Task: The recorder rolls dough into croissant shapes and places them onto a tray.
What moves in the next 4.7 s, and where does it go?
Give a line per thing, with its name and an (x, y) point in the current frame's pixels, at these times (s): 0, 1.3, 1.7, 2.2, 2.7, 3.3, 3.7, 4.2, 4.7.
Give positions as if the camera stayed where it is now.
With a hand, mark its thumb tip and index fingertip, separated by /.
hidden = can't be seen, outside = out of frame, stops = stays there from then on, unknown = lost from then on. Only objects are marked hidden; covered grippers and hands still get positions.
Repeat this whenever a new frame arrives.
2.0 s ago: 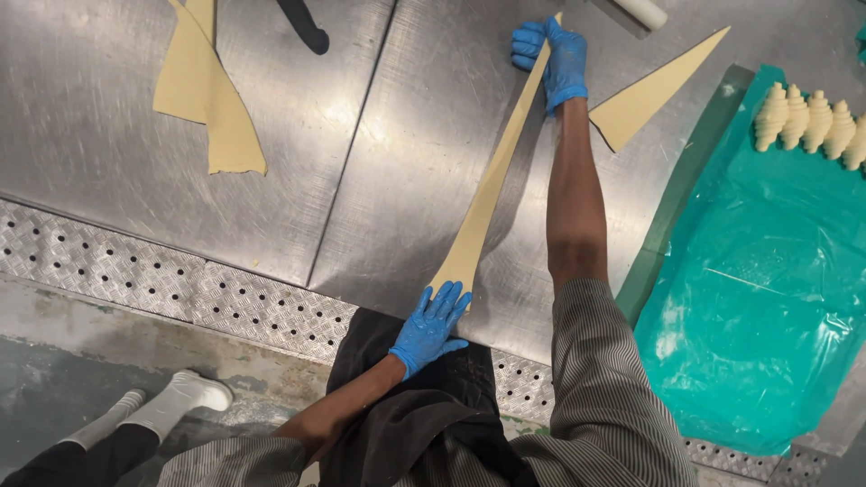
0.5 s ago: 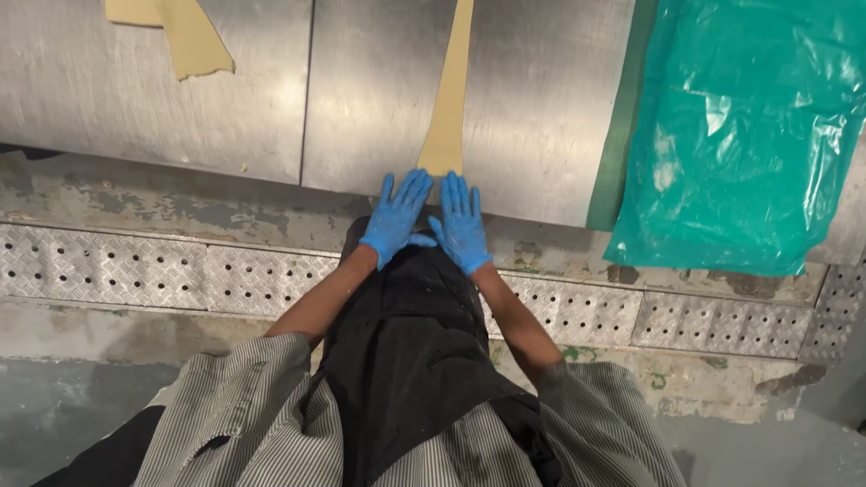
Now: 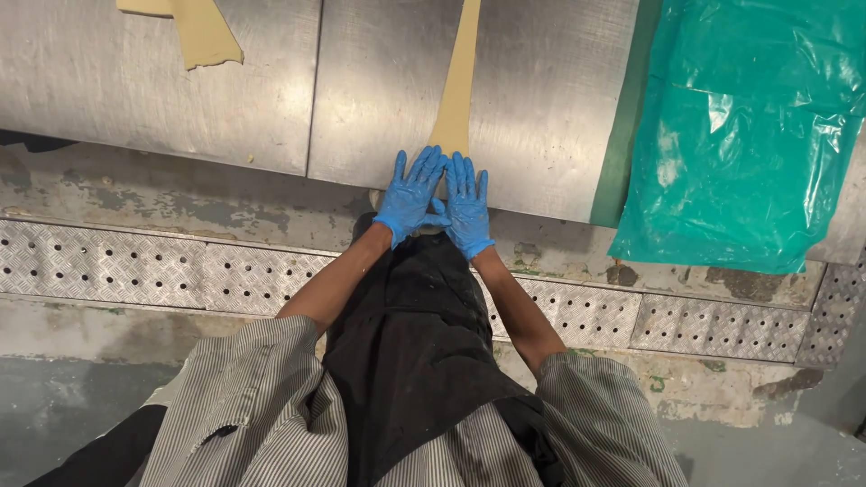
dough triangle / croissant: (455, 106) (448, 106) (447, 105) (446, 121) (447, 121) (442, 132) (444, 137) (445, 139) (455, 133)
left hand: (448, 225)/(442, 159) (454, 215)/(443, 150) (451, 212)/(441, 148) (432, 183)/(439, 166) (435, 181)/(441, 164) (436, 179)/(441, 160) (435, 173)/(441, 154) (437, 167)/(442, 148) (444, 155)/(470, 125)
right hand: (435, 200)/(451, 161) (437, 185)/(447, 148) (436, 185)/(446, 146) (446, 180)/(444, 163) (447, 181)/(446, 164) (444, 177)/(442, 155) (445, 174)/(442, 150) (447, 170)/(448, 144) (451, 158)/(465, 127)

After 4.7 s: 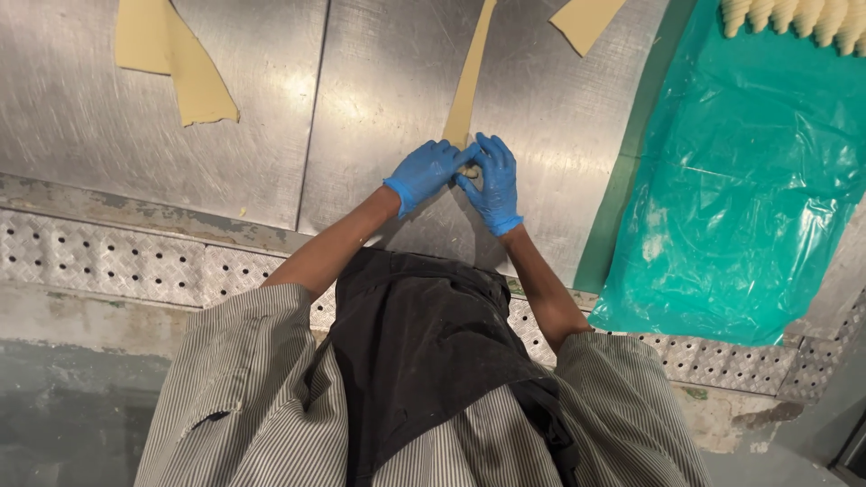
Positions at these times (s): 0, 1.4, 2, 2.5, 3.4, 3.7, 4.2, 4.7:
dough triangle / croissant: (461, 152) (516, 229) (521, 235) (521, 232) (528, 236) stops
left hand: (449, 172)/(477, 145) (501, 236)/(517, 198) (506, 241)/(523, 194) (510, 244)/(526, 203) stops
right hand: (456, 176)/(472, 148) (521, 252)/(530, 155) (527, 259)/(536, 161) (529, 259)/(540, 162) (539, 265)/(555, 164) stops

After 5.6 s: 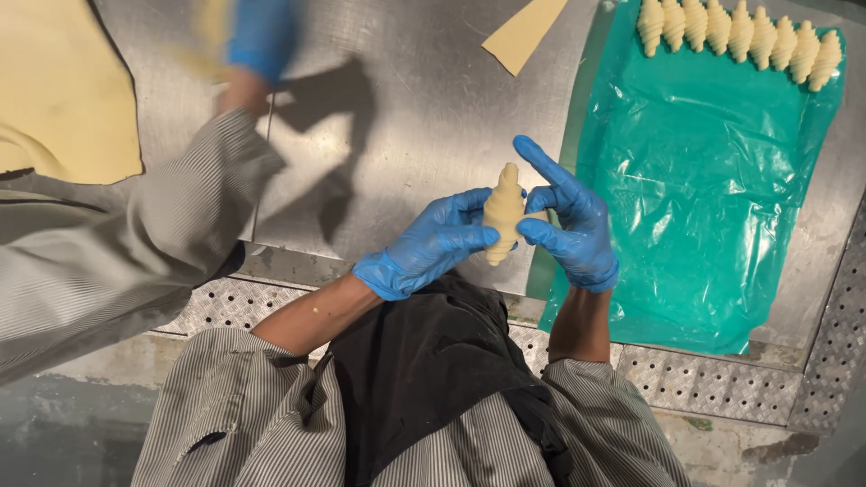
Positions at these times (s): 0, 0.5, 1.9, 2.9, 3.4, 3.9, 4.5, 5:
dough triangle / croissant: (505, 214) (502, 225) (543, 239) (605, 179) (608, 126) (616, 141) (577, 49) (592, 42)
dough triangle / croissant: (153, 96) (153, 96) (153, 96) (153, 96) (535, 19) outside outside outside
flat dough triangle: (118, 62) (118, 62) (118, 62) (118, 62) (515, 13) (539, 28) (453, 14) (453, 14)
tray lined with green plastic: (694, 173) (694, 173) (694, 173) (694, 173) (694, 173) (694, 173) (713, 73) (713, 100)
left hand: (490, 235)/(505, 197) (490, 244)/(506, 207) (543, 254)/(561, 223) (624, 163)/(622, 139) (584, 23)/outside outside (560, 108)/(537, 82) (590, 107)/(577, 88)
right hand: (515, 231)/(527, 146) (519, 239)/(535, 162) (587, 257)/(617, 191) (652, 183)/(620, 166) (635, 108)/(623, 104) (638, 122)/(630, 119) (589, 32)/(603, 26) (604, 27)/(628, 9)

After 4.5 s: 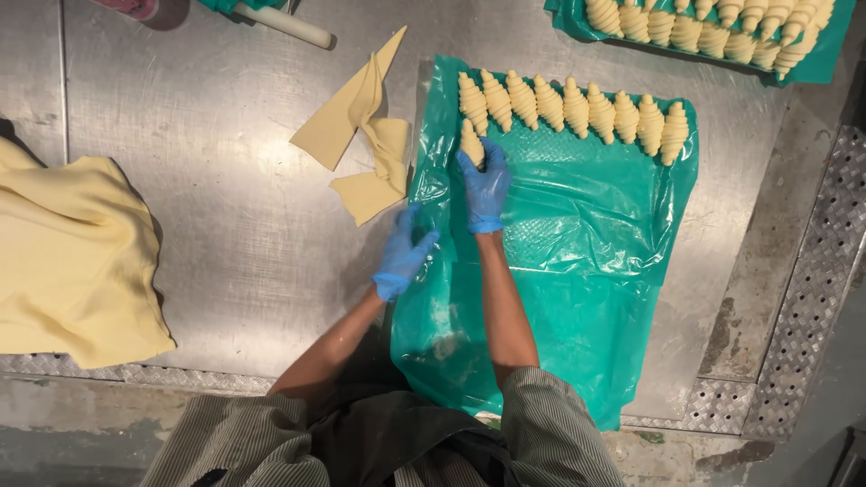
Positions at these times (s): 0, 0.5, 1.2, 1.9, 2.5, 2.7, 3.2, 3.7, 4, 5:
dough triangle / croissant: (471, 143) (486, 135) (586, 143) (499, 124) (516, 111) (526, 100) stops
dough triangle / croissant: (369, 192) (369, 192) (369, 192) (369, 192) (262, 205) (292, 194) (305, 192) (267, 361) (245, 406) (248, 352)
tray lined with green plastic: (539, 250) (578, 235) (568, 230) (578, 238) (577, 223) stops
left hand: (436, 234)/(416, 203) (481, 213)/(470, 189) (486, 102)/(484, 84) (476, 179)/(470, 174) (291, 192)/(259, 169) (308, 186)/(293, 172) (334, 182)/(330, 180) (292, 357)/(296, 335) (286, 399)/(275, 371) (280, 405)/(259, 372)
right hand: (459, 154)/(476, 141) (477, 142)/(499, 122) (595, 136)/(602, 129) (491, 132)/(512, 107) (475, 137)/(522, 108) (392, 192)/(412, 165) (358, 216)/(364, 204) (314, 285)/(289, 294) (302, 347)/(281, 354) (280, 297)/(275, 286)

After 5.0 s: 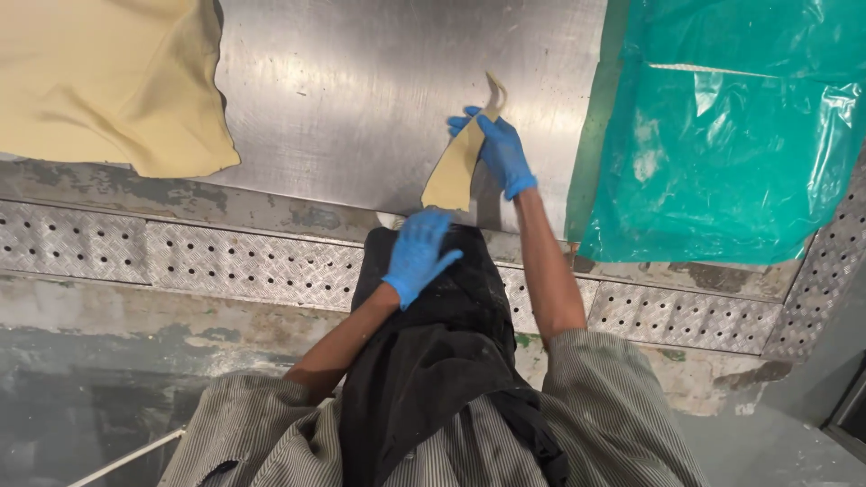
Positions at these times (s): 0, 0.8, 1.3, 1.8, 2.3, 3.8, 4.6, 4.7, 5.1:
dough triangle / croissant: (456, 168) (468, 134) (471, 117) (472, 127) (479, 128) (467, 118) stops
left hand: (457, 248)/(439, 207) (476, 245)/(470, 198) (481, 245)/(475, 198) (492, 245)/(478, 191) (468, 227)/(447, 161) (448, 229)/(457, 172) (453, 229)/(455, 171) stops
right hand: (482, 115)/(466, 109) (488, 6)/(473, 13) outside unknown

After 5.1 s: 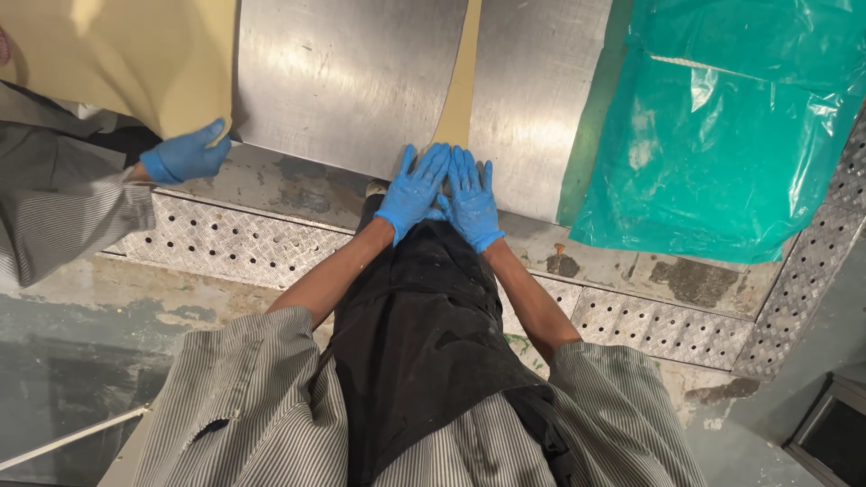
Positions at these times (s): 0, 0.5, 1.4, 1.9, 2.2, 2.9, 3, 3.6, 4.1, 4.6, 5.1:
dough triangle / croissant: (457, 103) (457, 100) (464, 112) (457, 123) (455, 130) (453, 131) (452, 133) (454, 130) (479, 126) (521, 162) (558, 208)
left hand: (440, 213)/(449, 156) (443, 211)/(451, 149) (450, 170)/(457, 152) (444, 170)/(450, 154) (442, 169)/(448, 153) (444, 165)/(450, 146) (444, 164)/(451, 145) (452, 157)/(460, 126) (472, 130)/(478, 109) (506, 179)/(519, 135) (536, 229)/(560, 178)
right hand: (439, 197)/(452, 155) (441, 191)/(452, 150) (460, 171)/(460, 151) (455, 174)/(453, 152) (455, 172)/(454, 152) (451, 164)/(452, 142) (451, 164)/(453, 142) (452, 159)/(456, 134) (474, 144)/(513, 71) (519, 205)/(544, 89) (560, 271)/(621, 136)

